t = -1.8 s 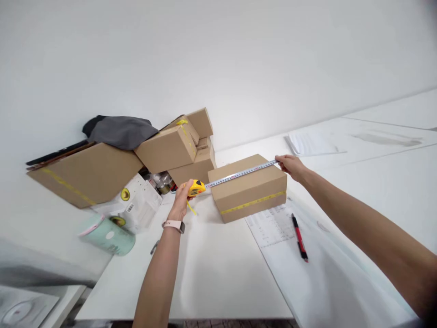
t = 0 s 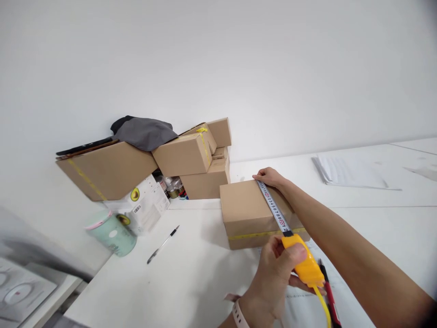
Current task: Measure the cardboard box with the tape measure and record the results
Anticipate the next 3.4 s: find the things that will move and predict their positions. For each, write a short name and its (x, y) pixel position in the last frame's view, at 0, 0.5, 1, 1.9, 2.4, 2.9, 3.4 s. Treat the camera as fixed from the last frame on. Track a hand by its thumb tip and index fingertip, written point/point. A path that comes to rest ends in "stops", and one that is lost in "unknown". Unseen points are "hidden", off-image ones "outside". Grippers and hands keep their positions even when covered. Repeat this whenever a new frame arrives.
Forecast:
yellow tape measure: (303, 261) (228, 253) (224, 210) (296, 286) (302, 296) outside outside
cardboard box with yellow tape stripe: (259, 213) (259, 213) (268, 199) (262, 195) (264, 197) (265, 213) (265, 201)
left hand: (304, 246)/(299, 244) (235, 253)/(221, 239) (231, 208)/(223, 202) (314, 300)/(292, 266) (322, 315)/(296, 271) outside/(304, 323) outside/(308, 326)
right hand: (250, 178)/(259, 181) (313, 185)/(303, 190) (287, 165)/(291, 176) (277, 172)/(260, 168) (277, 173)/(262, 170) (270, 194)/(275, 181) unknown

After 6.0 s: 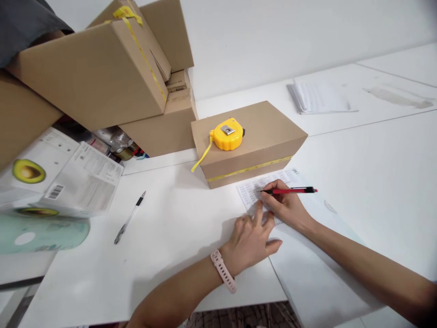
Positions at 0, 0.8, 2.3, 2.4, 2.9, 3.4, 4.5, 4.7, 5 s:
red and black pen: (288, 190) (288, 192) (294, 187) (294, 188) (291, 190) (291, 189) (319, 183) (331, 197) (313, 196)
left hand: (280, 244)/(270, 215) (277, 234)/(270, 215) (276, 234)/(269, 212) (276, 234)/(269, 212) (277, 235)/(270, 213) (276, 235)/(269, 213) (275, 234)/(269, 213) (275, 235)/(269, 213) (274, 231)/(270, 212)
right hand: (261, 191)/(265, 192) (263, 194)/(272, 199) (265, 191)/(276, 196) (264, 190)/(275, 196) (264, 191)/(274, 198) (265, 191)/(275, 197) (290, 180)/(291, 180) (321, 192)/(308, 181) (324, 188)/(306, 173)

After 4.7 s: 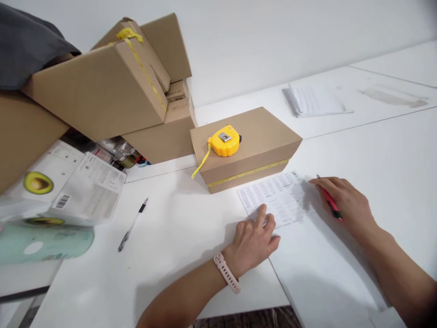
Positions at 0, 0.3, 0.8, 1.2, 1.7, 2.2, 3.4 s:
yellow tape measure: (225, 141) (225, 141) (225, 141) (225, 141) (225, 141) (228, 139) (171, 196)
red and black pen: (329, 199) (312, 198) (312, 198) (310, 197) (322, 184) (318, 178) (353, 196)
left hand: (277, 238)/(270, 216) (275, 234)/(270, 216) (273, 232)/(271, 217) (271, 234)/(271, 219) (272, 233)/(272, 220) (239, 146)/(230, 124) (165, 195)/(170, 181)
right hand: (320, 194)/(306, 183) (323, 190)/(304, 175) (315, 181)/(307, 171) (298, 195)/(299, 173) (315, 188)/(302, 172) (315, 183)/(305, 171) (343, 133)/(344, 141)

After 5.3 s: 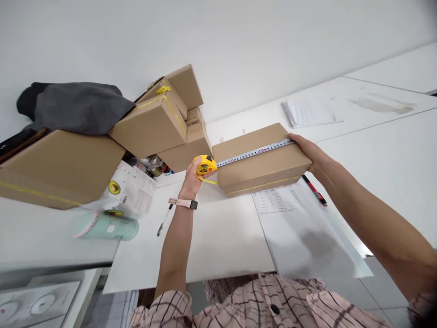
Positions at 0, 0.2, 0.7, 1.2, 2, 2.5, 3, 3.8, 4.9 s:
yellow tape measure: (206, 166) (215, 162) (214, 162) (208, 161) (278, 210) (283, 202) (280, 201) (221, 185) (268, 210)
cardboard box with yellow tape stripe: hidden (264, 164) (263, 164) (264, 164) (260, 164) (260, 164) (260, 164) (266, 161) (258, 154)
left hand: (202, 156)/(207, 158) (213, 153)/(215, 154) (214, 154)/(214, 155) unknown

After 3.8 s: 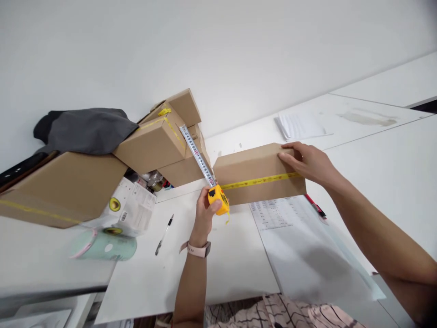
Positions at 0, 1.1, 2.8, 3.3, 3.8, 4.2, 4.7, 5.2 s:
yellow tape measure: (218, 200) (266, 224) (275, 258) (251, 227) (233, 219) (240, 218) stops
cardboard box with yellow tape stripe: (259, 175) (253, 167) (249, 172) stops
red and black pen: (315, 207) (315, 207) (315, 207) (308, 195) (326, 205) (313, 214) (296, 201) (296, 201)
left hand: (222, 198)/(218, 187) (277, 228)/(268, 214) (286, 284)/(269, 233) (251, 234)/(249, 211) (258, 224)/(257, 210) (291, 238)/(280, 214) stops
right hand: (279, 155)/(280, 150) (263, 146)/(249, 142) (290, 221)/(291, 227) (310, 196)/(319, 198) (320, 193)/(313, 189) (295, 200)/(291, 208) (273, 196)/(277, 199) (273, 197)/(282, 203)

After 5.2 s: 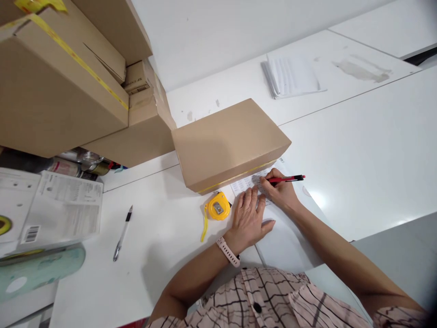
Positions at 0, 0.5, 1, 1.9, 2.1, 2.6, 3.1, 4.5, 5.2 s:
yellow tape measure: (218, 207) (218, 207) (218, 207) (218, 207) (218, 207) (218, 207) (218, 207) (242, 236) (145, 173)
red and black pen: (281, 179) (279, 180) (280, 179) (281, 179) (281, 179) (281, 179) (283, 177) (322, 196) (322, 196)
right hand: (258, 178)/(267, 184) (257, 178)/(265, 184) (257, 178)/(266, 184) (260, 178)/(268, 184) (260, 178)/(268, 183) (260, 178)/(268, 183) (261, 177)/(269, 183) (257, 224)/(241, 218) (287, 99)/(295, 104)

